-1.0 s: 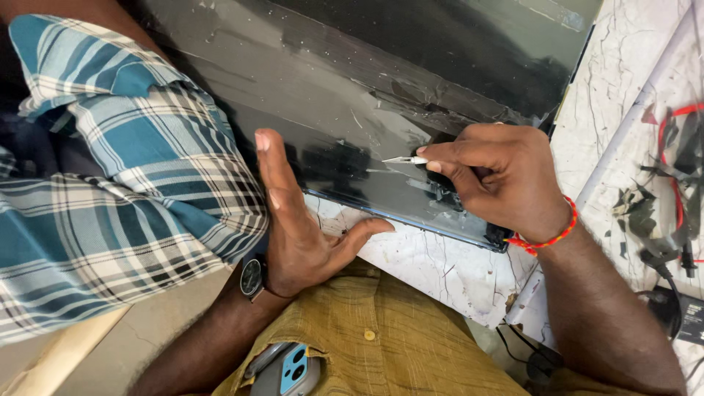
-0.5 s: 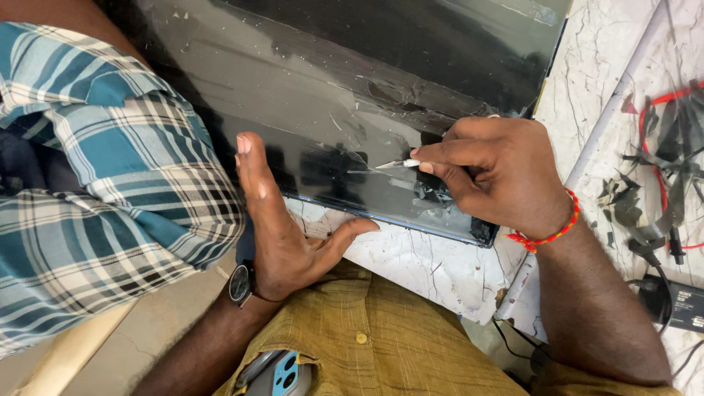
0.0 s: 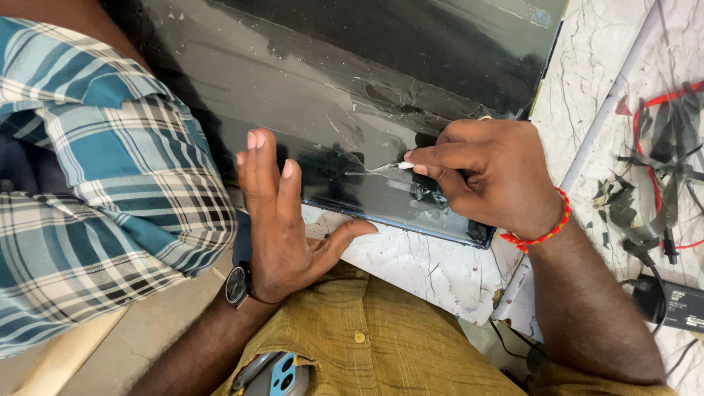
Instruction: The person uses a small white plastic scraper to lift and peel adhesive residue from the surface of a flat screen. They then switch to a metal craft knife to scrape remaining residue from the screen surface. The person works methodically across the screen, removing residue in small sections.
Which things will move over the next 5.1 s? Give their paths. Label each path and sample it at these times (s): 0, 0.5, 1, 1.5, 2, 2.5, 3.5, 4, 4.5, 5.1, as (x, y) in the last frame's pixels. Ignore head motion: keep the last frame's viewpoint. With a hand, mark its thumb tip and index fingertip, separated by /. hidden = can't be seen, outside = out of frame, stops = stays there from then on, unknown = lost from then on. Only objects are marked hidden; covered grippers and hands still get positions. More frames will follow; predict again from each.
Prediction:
craft knife with white and metal handle: (404, 166) (397, 168) (382, 171) (388, 171) (409, 137) (401, 133) (396, 130) (397, 126) (393, 150) (411, 112)
left hand: (369, 228)/(291, 165) (371, 229)/(293, 165) (373, 231)/(298, 159) (370, 224)/(327, 149) (347, 192)/(346, 169) (333, 166)/(328, 162) (327, 167)/(320, 167) (330, 178)/(330, 176) (339, 195)/(323, 177) (338, 168)/(333, 160)
right hand: (431, 168)/(412, 158) (425, 171)/(404, 159) (409, 171)/(386, 162) (405, 174)/(394, 161) (414, 146)/(411, 133) (405, 143)/(404, 129) (399, 138)/(399, 127) (400, 134)/(399, 123) (405, 154)/(398, 143) (423, 119)/(416, 115)

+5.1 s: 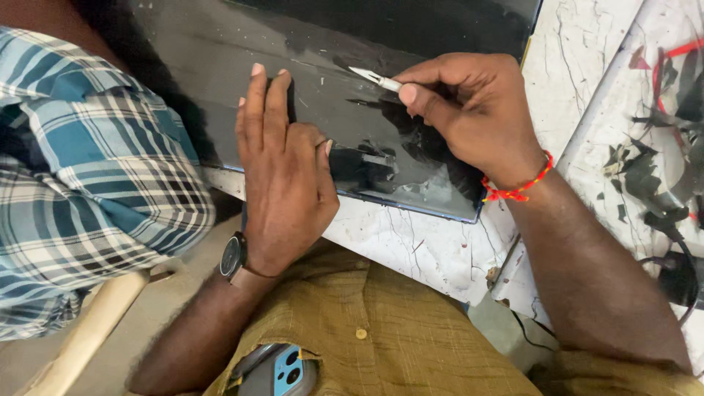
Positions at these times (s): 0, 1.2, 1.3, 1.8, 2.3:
craft knife with white and metal handle: (391, 85) (336, 146) (334, 145) (329, 146) (398, 92)
right hand: (402, 90)/(396, 87) (342, 156)/(333, 149) (342, 157)/(333, 150) (340, 155)/(342, 146) (375, 131)/(377, 134)

